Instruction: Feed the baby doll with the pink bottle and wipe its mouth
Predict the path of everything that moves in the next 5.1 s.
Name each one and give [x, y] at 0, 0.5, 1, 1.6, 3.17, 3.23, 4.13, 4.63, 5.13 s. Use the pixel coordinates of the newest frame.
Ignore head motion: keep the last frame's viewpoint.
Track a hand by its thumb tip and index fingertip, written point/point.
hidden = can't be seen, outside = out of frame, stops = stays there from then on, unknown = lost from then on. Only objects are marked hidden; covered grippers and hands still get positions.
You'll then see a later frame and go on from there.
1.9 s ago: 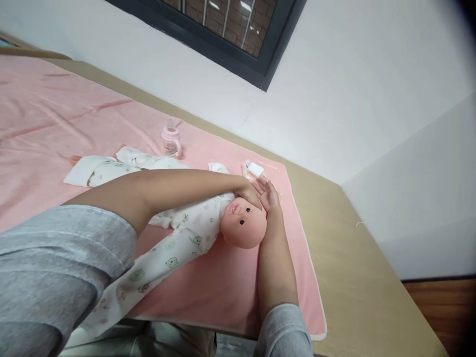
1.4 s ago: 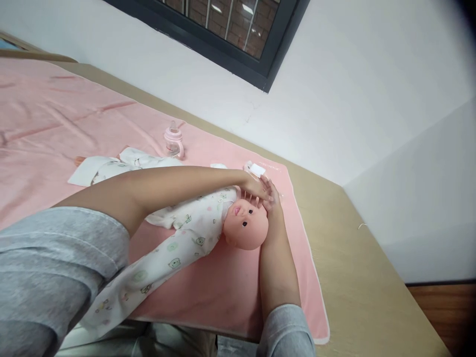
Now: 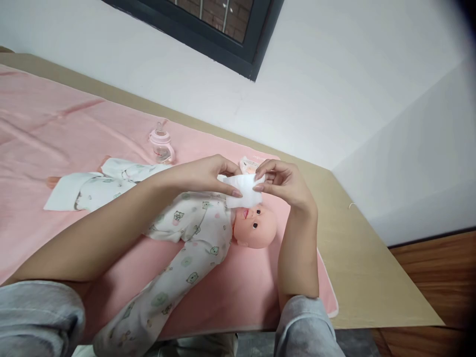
white wipe: [243, 189] [240, 180] [239, 189] [239, 213] [240, 209] [241, 209] [247, 204] [250, 201] [252, 201]
left hand: [243, 197]/[242, 191] [243, 187]/[244, 182] [244, 192]/[234, 190] [239, 211]/[229, 211] [235, 208]/[229, 208] [234, 208]/[229, 208] unknown
right hand: [257, 191]/[257, 180] [241, 175]/[249, 143] [262, 168]/[267, 145] [254, 178]/[255, 178] [257, 182]/[255, 182] stops

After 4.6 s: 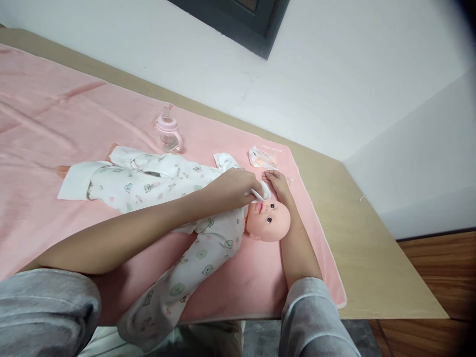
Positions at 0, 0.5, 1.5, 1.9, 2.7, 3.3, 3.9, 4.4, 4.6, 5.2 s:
white wipe: [261, 193] [263, 193] [269, 199] [266, 194] [256, 191] [255, 201] [251, 201] stops
left hand: [254, 197]/[260, 202] [255, 194]/[260, 200] [254, 198]/[264, 208] [255, 194]/[263, 204] [250, 195]/[253, 201] [256, 205]/[256, 206] [255, 206]/[252, 207] [255, 207]/[249, 210] stops

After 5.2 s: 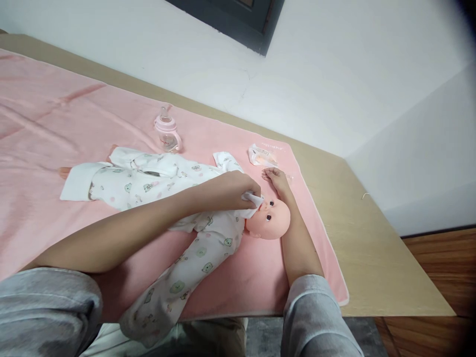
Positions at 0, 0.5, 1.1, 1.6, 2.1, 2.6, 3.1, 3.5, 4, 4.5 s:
white wipe: [251, 202] [251, 201] [253, 196] [257, 194] [260, 193] [264, 198] [262, 196] [259, 194] [255, 202] [253, 201]
left hand: [251, 203]/[249, 209] [250, 201]/[248, 205] [249, 197]/[247, 200] [251, 194]/[253, 199] [251, 192]/[258, 197] [257, 200]/[264, 207] [255, 197]/[262, 203] [254, 192]/[260, 198] [247, 200]/[249, 212] [250, 201]/[247, 207]

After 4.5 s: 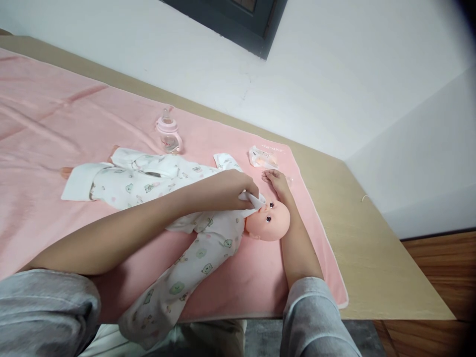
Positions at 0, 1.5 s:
white wipe: [254, 202] [259, 193]
left hand: [250, 203]/[247, 209] [247, 192]/[257, 199]

